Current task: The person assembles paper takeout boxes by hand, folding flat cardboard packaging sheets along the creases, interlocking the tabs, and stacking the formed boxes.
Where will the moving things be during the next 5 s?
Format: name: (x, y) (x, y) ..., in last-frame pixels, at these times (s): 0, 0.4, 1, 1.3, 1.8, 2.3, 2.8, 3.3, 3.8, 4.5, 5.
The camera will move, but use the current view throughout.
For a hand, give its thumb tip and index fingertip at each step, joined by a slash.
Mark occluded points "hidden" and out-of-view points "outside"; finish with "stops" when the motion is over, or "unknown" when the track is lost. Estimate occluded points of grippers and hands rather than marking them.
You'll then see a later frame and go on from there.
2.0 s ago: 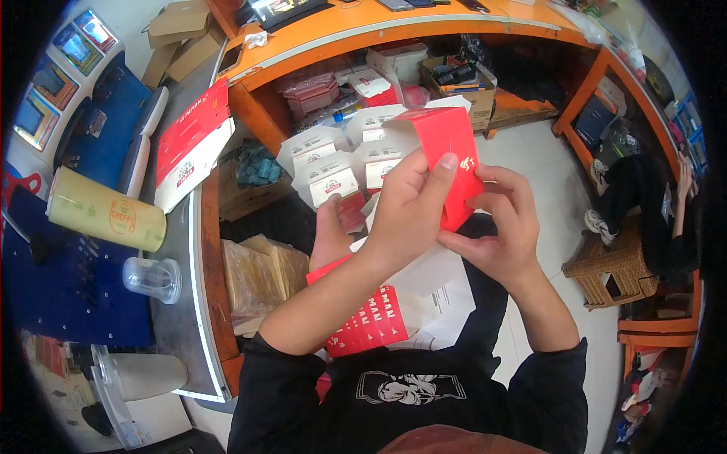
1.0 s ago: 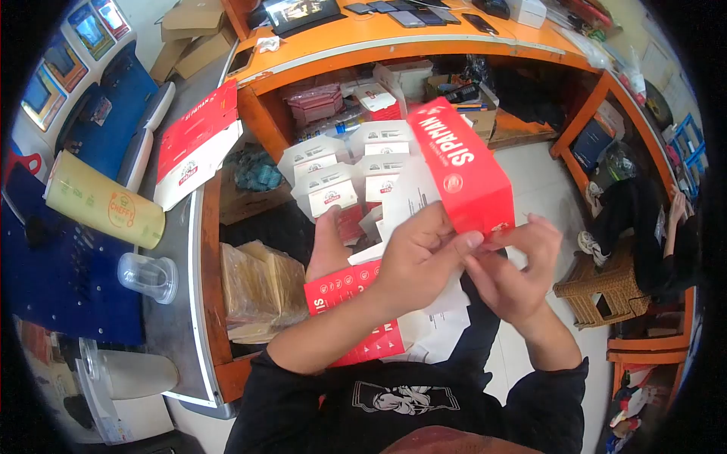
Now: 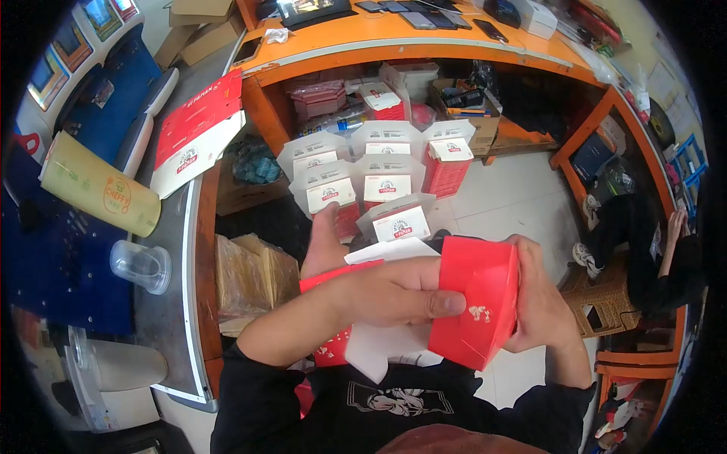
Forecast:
red and white takeout box: (468, 301) (459, 269) (440, 272) (429, 237) (437, 232) (449, 201) (440, 223) (429, 292) (427, 307) (422, 309) (431, 317)
stack of nested red takeout boxes: (335, 340) (335, 340) (335, 340) (335, 340) (335, 340) (335, 340) (335, 340) (350, 315) (353, 317) stops
left hand: (456, 300)/(486, 290) (424, 238)/(455, 234) (406, 221)/(407, 209) (388, 211)/(394, 194) (383, 196)/(388, 193) (409, 258)/(369, 154) (410, 219)/(393, 166) (366, 285)/(377, 260) (375, 280)/(395, 265) (380, 276)/(395, 262) (377, 284)/(390, 265)
right hand: (487, 330)/(509, 235) (483, 334)/(496, 232) (512, 285)/(468, 277) (520, 237)/(473, 223) (482, 259)/(491, 194) (480, 244)/(457, 221) (456, 301)/(468, 259) (421, 344)/(408, 335) (413, 365)/(396, 351) (413, 280)/(409, 271) (429, 288)/(422, 278)

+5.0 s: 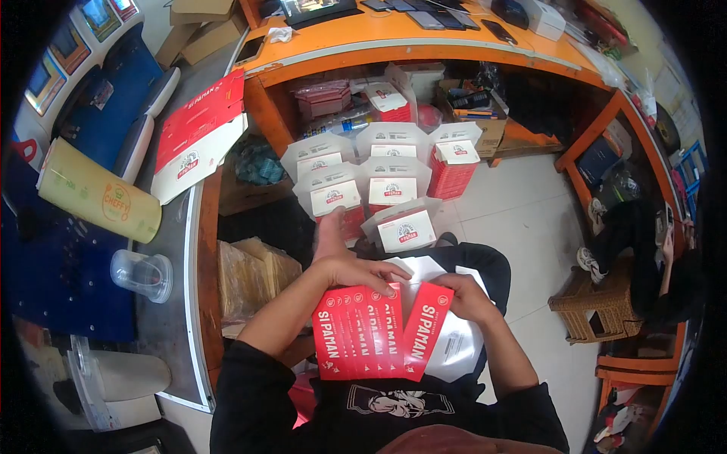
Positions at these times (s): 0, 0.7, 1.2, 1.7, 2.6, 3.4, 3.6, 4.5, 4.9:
red and white takeout box: (437, 327) (429, 330) (422, 328) (420, 331) (409, 330) (416, 320) (421, 334) stops
red and white takeout box sheet: (200, 135) (200, 135) (200, 135) (200, 135) (200, 135) (200, 135) (200, 135) (215, 122) (205, 120)
stack of nested red takeout boxes: (360, 331) (359, 333) (359, 331) (358, 333) (358, 336) (370, 333) (379, 339) (360, 339) (360, 339)
left hand: (383, 294)/(397, 273) (391, 296)/(405, 276) (390, 291)/(404, 272) (388, 294)/(398, 280) (399, 301)/(388, 289) (384, 318)/(384, 296) (392, 332)/(394, 294) (227, 123)/(209, 120) (227, 142)/(223, 141)
right hand: (435, 298)/(429, 288) (421, 297)/(412, 289) (410, 294)/(404, 277) (407, 287)/(409, 285) (409, 278)/(390, 272) (431, 354)/(413, 337) (426, 282)/(414, 262) (427, 281)/(424, 262) (434, 285)/(429, 272)

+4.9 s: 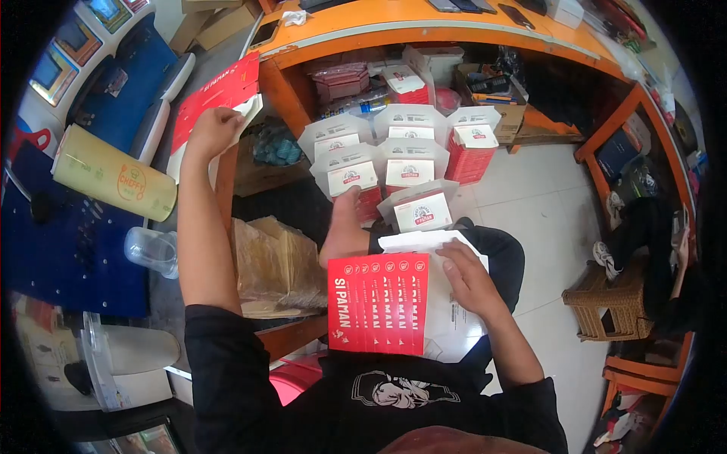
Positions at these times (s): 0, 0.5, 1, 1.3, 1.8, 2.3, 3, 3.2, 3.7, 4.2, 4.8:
red and white takeout box sheet: (222, 102) (217, 52) (386, 140) (460, 197) (545, 202) (551, 205) (579, 197) (551, 159) (585, 179) (552, 254) (526, 299)
left hand: (242, 121)/(239, 120) (171, 92)/(171, 87) (261, 83)/(280, 81) (346, 144)/(365, 112) (485, 210)/(471, 144) (522, 227)/(500, 223) (511, 243)/(515, 233) (496, 199)/(494, 203) (515, 243)/(520, 186) (526, 298)/(524, 254) (502, 332)/(515, 335)
right hand: (446, 265)/(442, 252) (451, 270)/(448, 255) (454, 245)/(491, 211) (527, 269)/(538, 248) (595, 280)/(605, 257) (567, 236)/(598, 208) (605, 241)/(610, 218) (585, 238)/(605, 226) (543, 248)/(551, 221) (588, 268)/(605, 244) (554, 304)/(560, 274)

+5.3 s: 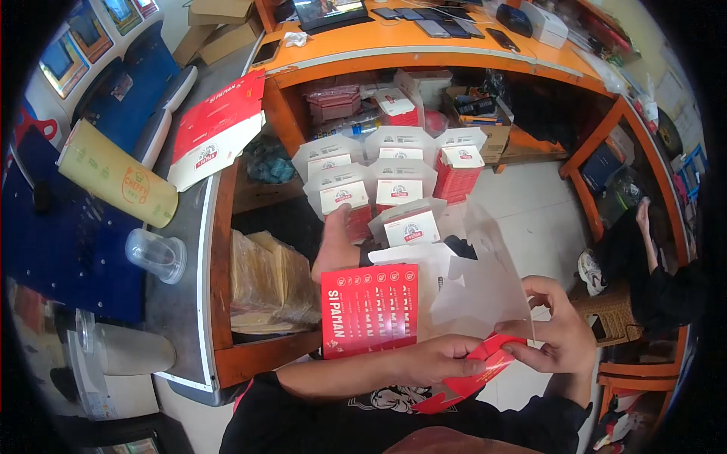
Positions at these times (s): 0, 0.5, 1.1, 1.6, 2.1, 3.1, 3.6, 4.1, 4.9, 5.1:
red and white takeout box sheet: (483, 329) (479, 332) (487, 262) (485, 222) (476, 225) (520, 275) (505, 247) (480, 267) (460, 260) (455, 254)
left hand: (483, 366)/(497, 366) (488, 338)/(506, 326) (497, 261)/(512, 247) (502, 214)/(512, 219) (514, 236)/(511, 245) (539, 274)/(553, 266) (501, 337)/(523, 297) (476, 312)/(480, 302) (461, 304)/(472, 299) (464, 308)/(471, 299)
right hand: (511, 350)/(505, 335) (509, 364)/(511, 303) (499, 333)/(548, 273) (494, 304)/(521, 280) (514, 278)/(526, 269) (485, 340)/(578, 243) (567, 242)/(536, 230) (514, 320)/(518, 279) (489, 295)/(503, 288) (487, 308)/(499, 303)

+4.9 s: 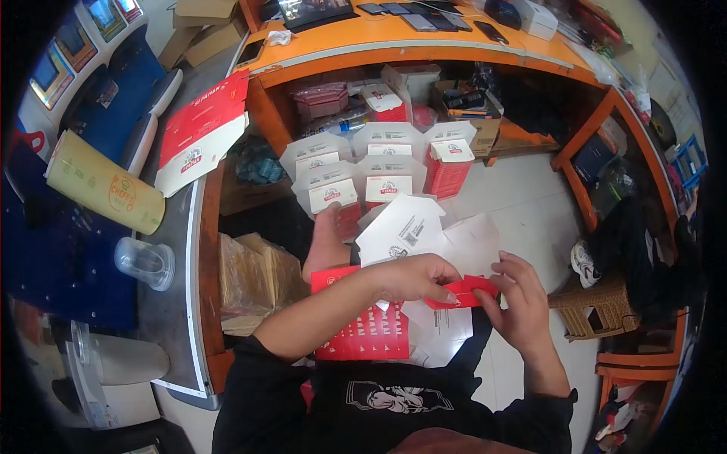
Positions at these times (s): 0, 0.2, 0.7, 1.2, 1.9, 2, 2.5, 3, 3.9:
red and white takeout box sheet: (449, 259) (443, 252) (452, 264) (473, 220) (469, 195) (465, 194) (457, 196) (466, 213) (476, 306)
left hand: (452, 303)/(463, 298) (455, 307)/(462, 298) (449, 308)/(453, 297) (469, 219)/(482, 212) (486, 221)/(492, 204) (488, 221)/(492, 202) (495, 234)/(502, 219) (494, 266)/(505, 248) (472, 329)/(488, 315)
right hand: (480, 294)/(494, 286) (478, 307)/(490, 302) (466, 303)/(473, 283) (467, 279)/(495, 250) (485, 245)/(503, 236) (483, 248)/(499, 238) (485, 269)/(501, 255) (488, 277)/(498, 274) (481, 332)/(515, 245)

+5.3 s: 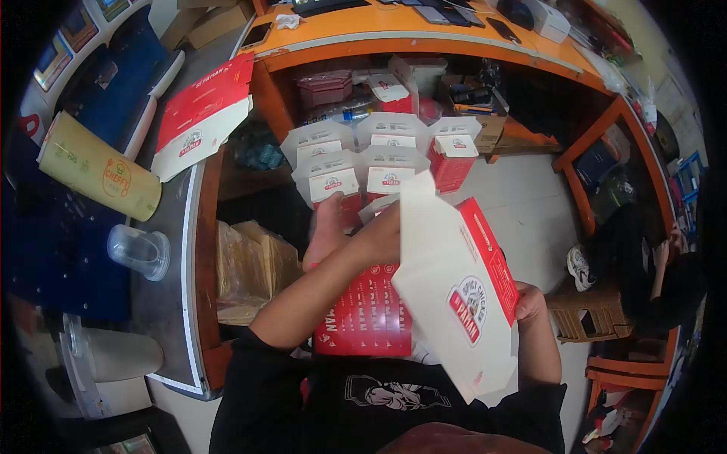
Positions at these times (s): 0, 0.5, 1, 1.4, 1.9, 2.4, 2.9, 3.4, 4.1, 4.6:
red and white takeout box: (406, 327) (406, 327) (406, 327) (406, 327) (406, 327) (409, 312) (407, 313) (408, 311) (403, 310) (400, 310)
red and white takeout box sheet: (460, 284) (454, 220) (504, 202) (460, 198) (475, 242) (446, 293) (444, 307) (437, 307) (433, 308) (428, 308)
left hand: (434, 232)/(446, 213) (410, 185)/(411, 194) (379, 199)/(413, 173) (433, 229)/(435, 188) (452, 247)/(433, 193) (412, 267)/(410, 256) (413, 270)/(418, 266) (413, 269)/(419, 265) (408, 266)/(413, 265) (405, 266)/(412, 263)
right hand: (519, 312)/(476, 291) (516, 271)/(499, 230) (519, 255)/(505, 232) (482, 273)/(460, 266) (460, 311)/(454, 298) (426, 348)/(417, 341) (422, 367)/(411, 351) (420, 287)/(424, 261) (413, 290)/(417, 267) (423, 260)/(422, 262)

